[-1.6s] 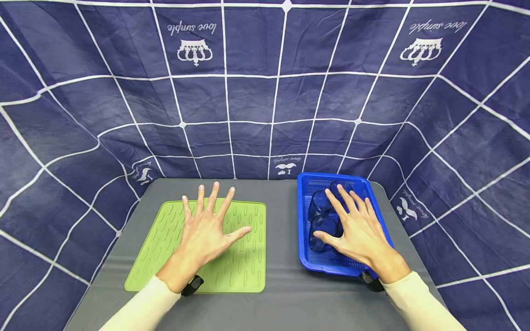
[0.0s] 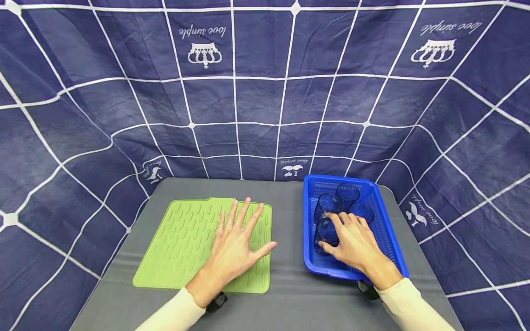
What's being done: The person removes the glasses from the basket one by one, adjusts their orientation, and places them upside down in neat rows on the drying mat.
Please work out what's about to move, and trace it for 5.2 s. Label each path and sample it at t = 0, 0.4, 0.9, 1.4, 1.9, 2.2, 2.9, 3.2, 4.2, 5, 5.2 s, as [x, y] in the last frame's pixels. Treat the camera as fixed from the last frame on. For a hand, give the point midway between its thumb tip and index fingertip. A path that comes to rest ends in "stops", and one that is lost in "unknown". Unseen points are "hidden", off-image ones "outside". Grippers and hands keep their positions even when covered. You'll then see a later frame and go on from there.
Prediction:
translucent dark blue drinking glass: [326, 235] [327, 235] [328, 233] [328, 224] [323, 219] [316, 216] [298, 216] [294, 216] [284, 217] [278, 214] [277, 215]
left hand: [265, 226] [267, 228] [271, 228] [276, 228] [281, 228] [283, 227] [283, 224] [285, 224] [275, 223] [264, 218] [261, 216]
right hand: [322, 231] [323, 234] [324, 231] [325, 223] [319, 218] [313, 215] [298, 213] [294, 215] [292, 214] [290, 215] [287, 218]

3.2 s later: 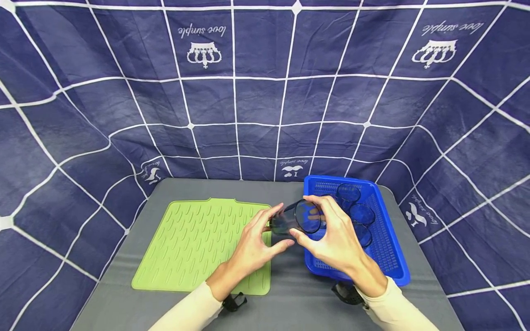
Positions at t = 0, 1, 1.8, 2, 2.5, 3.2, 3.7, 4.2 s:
translucent dark blue drinking glass: [296, 218] [286, 218] [280, 216] [278, 217] [272, 217] [272, 214] [269, 213] [266, 212]
left hand: [286, 226] [276, 225] [265, 219] [262, 218] [255, 211] [260, 204] [264, 206] [265, 208]
right hand: [296, 217] [293, 215] [291, 217] [288, 219] [280, 225] [269, 228] [263, 226] [261, 226]

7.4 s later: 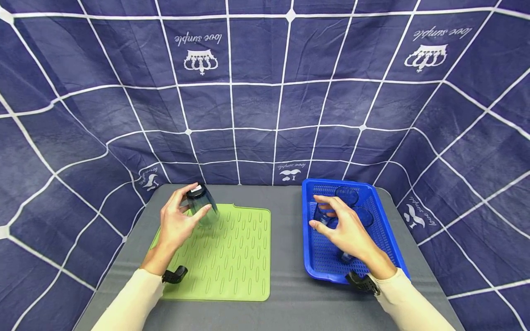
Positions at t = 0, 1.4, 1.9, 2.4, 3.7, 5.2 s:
translucent dark blue drinking glass: [203, 205] [184, 210] stops
left hand: [197, 196] [178, 200] [175, 203] stops
right hand: [310, 212] [340, 214] [346, 217] [350, 220] [354, 231] [349, 236]

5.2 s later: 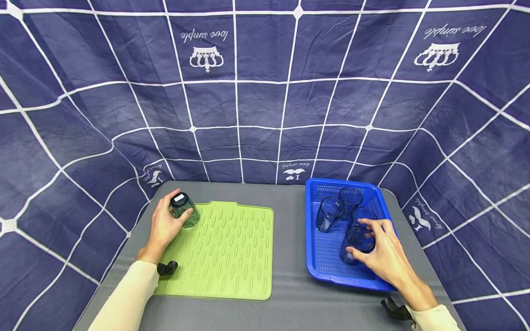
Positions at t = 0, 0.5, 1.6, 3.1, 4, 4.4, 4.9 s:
translucent dark blue drinking glass: [357, 245] [357, 245] [357, 244] [336, 232] [319, 231] [310, 230] [301, 228]
left hand: [178, 201] [178, 201] [177, 202] [178, 201] [199, 191] [214, 195] [240, 206]
right hand: [353, 238] [353, 237] [354, 237] [341, 230] [328, 228] [320, 228] [313, 226]

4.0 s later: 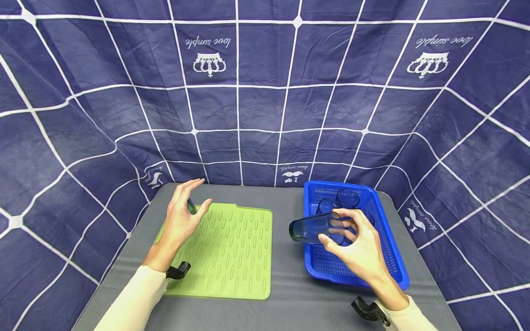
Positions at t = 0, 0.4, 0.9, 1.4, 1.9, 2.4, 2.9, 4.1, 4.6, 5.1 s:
translucent dark blue drinking glass: [317, 229] [309, 228] [300, 227] [295, 226] [287, 225] [286, 225] [285, 224] [279, 225] stops
left hand: [200, 191] [216, 195] [241, 206] [264, 217] [277, 226] [277, 230] [274, 227] [271, 215] stops
right hand: [326, 227] [318, 227] [312, 225] [309, 224] [302, 223] [303, 226] [303, 229] [283, 241] [278, 243] [277, 241]

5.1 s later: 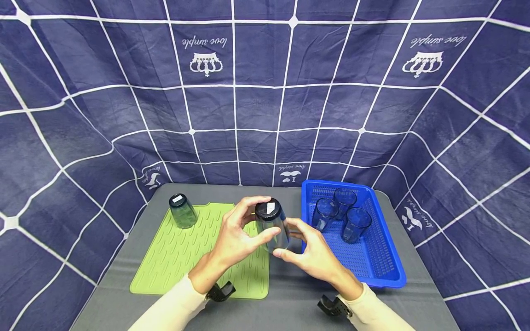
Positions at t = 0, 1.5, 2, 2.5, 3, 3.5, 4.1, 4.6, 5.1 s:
translucent dark blue drinking glass: [272, 225] [255, 218] [247, 215] [240, 213] [234, 211] [229, 211] [225, 212] [224, 211] [221, 211]
left hand: [270, 218] [252, 210] [243, 207] [236, 205] [229, 203] [224, 202] [221, 201] [219, 200] [216, 202]
right hand: [274, 240] [295, 224] [307, 220] [317, 215] [322, 210] [335, 208] [347, 209] [352, 210] [353, 212]

